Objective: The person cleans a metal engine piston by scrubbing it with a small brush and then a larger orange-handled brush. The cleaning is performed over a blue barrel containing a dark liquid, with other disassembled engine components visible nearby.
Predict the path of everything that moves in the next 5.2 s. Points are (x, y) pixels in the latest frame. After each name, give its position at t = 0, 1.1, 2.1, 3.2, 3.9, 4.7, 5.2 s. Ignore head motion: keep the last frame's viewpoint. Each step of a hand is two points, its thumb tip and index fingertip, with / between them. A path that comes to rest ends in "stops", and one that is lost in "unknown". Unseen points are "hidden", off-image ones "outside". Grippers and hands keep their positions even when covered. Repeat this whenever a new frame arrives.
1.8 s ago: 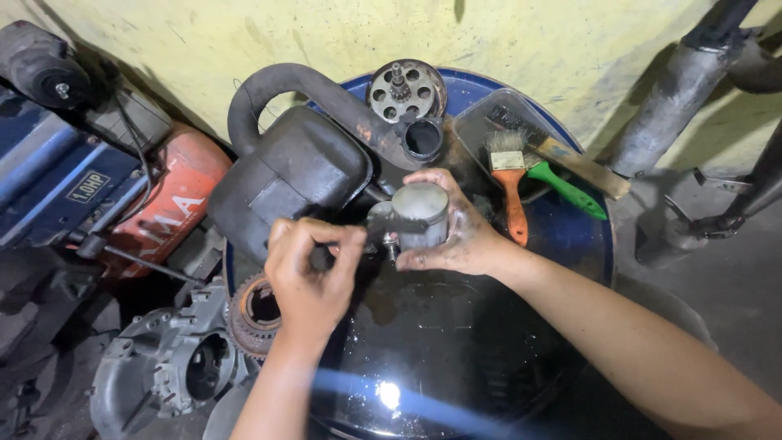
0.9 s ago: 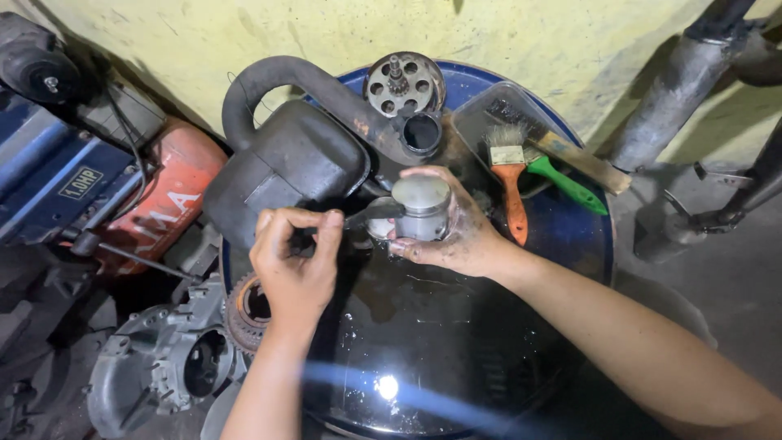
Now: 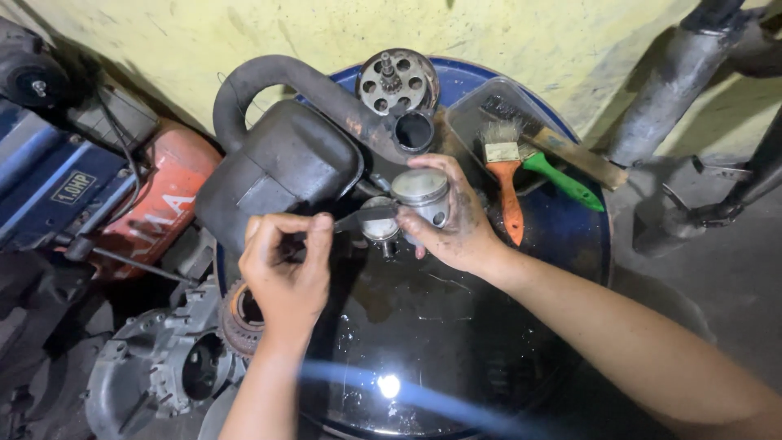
small black scrub brush: (342, 222) (352, 225) (357, 217) (368, 218) (353, 221) (385, 221) (354, 222)
left hand: (322, 214)/(314, 228) (335, 217)/(324, 231) (343, 211)/(337, 223) (356, 213)/(347, 224) (339, 215)/(331, 229) (371, 218)/(361, 232) (339, 213)/(329, 226)
right hand: (402, 214)/(410, 156) (403, 227)/(411, 164) (398, 222)/(409, 168) (401, 220)/(414, 175) (399, 225)/(413, 177) (402, 221)/(413, 172) (397, 224)/(415, 178)

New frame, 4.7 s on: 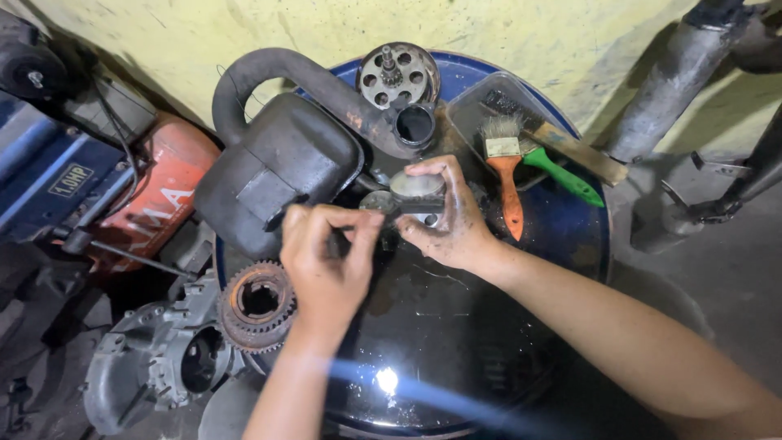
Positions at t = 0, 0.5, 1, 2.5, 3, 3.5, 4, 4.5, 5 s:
small black scrub brush: (389, 213) (358, 213) (387, 214) (334, 209) (369, 219) (390, 218) (370, 216) (393, 219) (352, 215)
left hand: (375, 209)/(364, 224) (343, 204)/(333, 217) (373, 212)/(366, 226) (315, 200)/(305, 214) (357, 216)/(350, 230) (380, 216)/(372, 231) (359, 213)/(348, 226) (383, 216)/(370, 234) (338, 210)/(327, 222)
right hand: (405, 213)/(417, 165) (400, 216)/(418, 171) (404, 216)/(417, 167) (442, 186)/(410, 178) (399, 220)/(416, 174) (402, 222)/(417, 173) (397, 219)/(415, 171) (405, 220)/(418, 168) (394, 224)/(409, 177)

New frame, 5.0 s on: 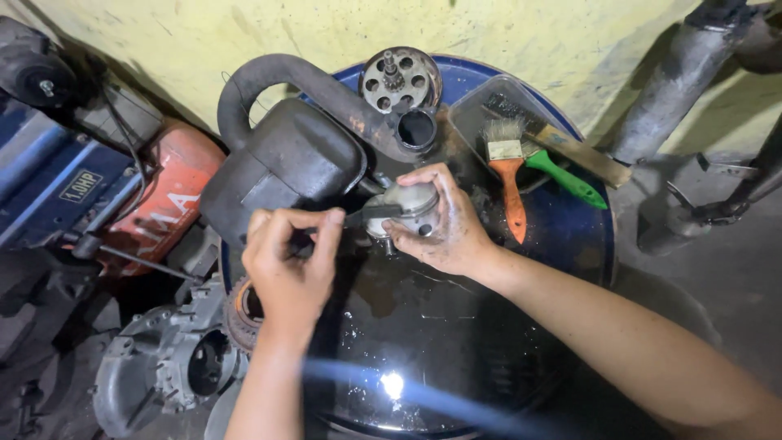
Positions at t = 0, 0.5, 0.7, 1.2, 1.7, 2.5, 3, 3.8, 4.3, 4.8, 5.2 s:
small black scrub brush: (349, 219) (379, 218) (373, 218) (357, 217) (387, 220) (358, 220) (372, 217) (368, 216) (367, 216) (382, 220) (386, 220)
left hand: (336, 214)/(325, 226) (366, 213)/(355, 229) (357, 214)/(349, 226) (341, 209)/(334, 223) (376, 220)/(364, 232) (343, 213)/(335, 229) (354, 211)/(348, 227) (353, 212)/(347, 226) (353, 211)/(347, 223) (363, 216)/(359, 232) (370, 216)/(363, 233)

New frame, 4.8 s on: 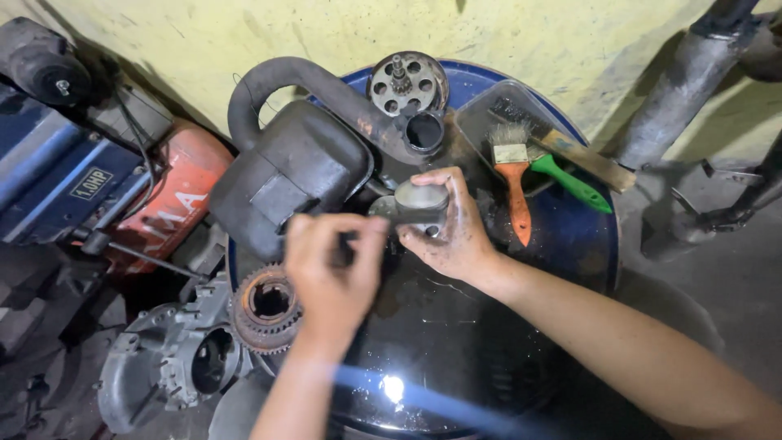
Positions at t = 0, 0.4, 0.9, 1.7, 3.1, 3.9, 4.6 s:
small black scrub brush: (392, 221) (396, 222) (360, 219) (391, 218) (376, 220) (405, 221) (407, 224)
left hand: (373, 218)/(370, 233) (380, 217)/(373, 234) (341, 213)/(338, 227) (376, 218)/(371, 235) (358, 214)/(354, 232) (385, 219)/(381, 238) (388, 223)/(384, 244)

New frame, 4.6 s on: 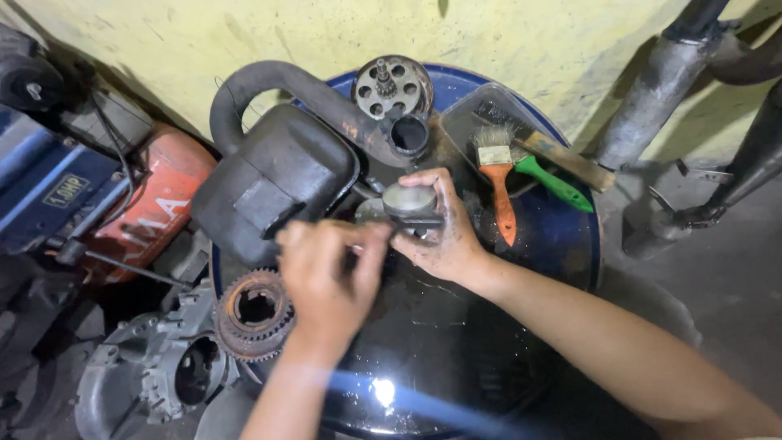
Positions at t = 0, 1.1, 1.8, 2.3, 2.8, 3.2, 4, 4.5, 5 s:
silver metal piston: (412, 210) (409, 208) (410, 218) (413, 208) (415, 207) (412, 209) (430, 205) (427, 196) (413, 207)
small black scrub brush: (393, 226) (360, 219) (317, 210) (322, 211) (320, 207) (365, 217) (390, 242) (348, 223) (384, 224)
left hand: (375, 226)/(371, 246) (340, 217)/(337, 236) (287, 211)/(283, 227) (295, 211)/(290, 224) (295, 207)/(289, 221) (352, 214)/(343, 225) (375, 255)/(368, 254) (332, 231)/(325, 239) (364, 220)/(361, 246)
right hand: (395, 227)/(408, 176) (388, 226)/(412, 179) (442, 187)/(407, 176) (379, 239)/(407, 176) (410, 201)/(405, 167) (452, 183)/(406, 164) (396, 236)/(417, 164) (394, 228)/(413, 158) (394, 228)/(411, 167)

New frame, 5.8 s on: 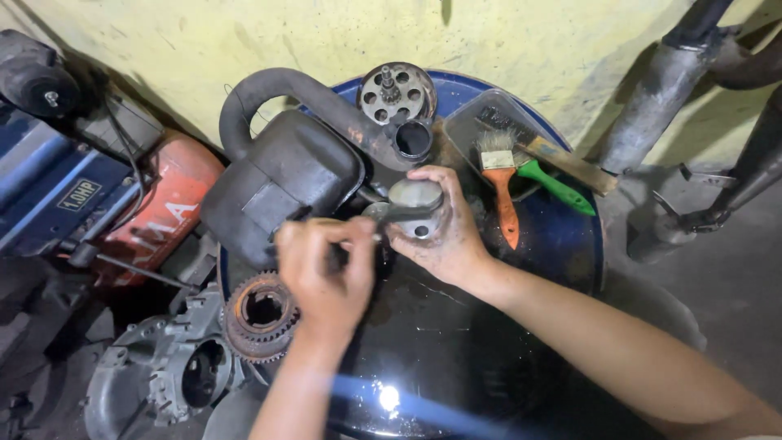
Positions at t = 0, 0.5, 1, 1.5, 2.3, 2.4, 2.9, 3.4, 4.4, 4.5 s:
small black scrub brush: (379, 220) (365, 218) (396, 222) (368, 215) (392, 220) (364, 213) (333, 211) (350, 218) (346, 219) (352, 222)
left hand: (358, 217)/(362, 236) (348, 213)/(348, 233) (380, 219)/(373, 239) (357, 213)/(352, 234) (375, 221)/(367, 240) (345, 212)/(340, 230) (304, 210)/(301, 226) (325, 214)/(323, 230) (324, 211)/(317, 229) (330, 212)/(325, 230)
right hand: (389, 226)/(415, 172) (401, 218)/(427, 164) (391, 223)/(415, 166) (397, 216)/(423, 166) (402, 223)/(424, 169) (397, 212)/(426, 165) (463, 180)/(425, 167) (443, 191)/(422, 158) (394, 235)/(406, 156) (397, 237)/(409, 164)

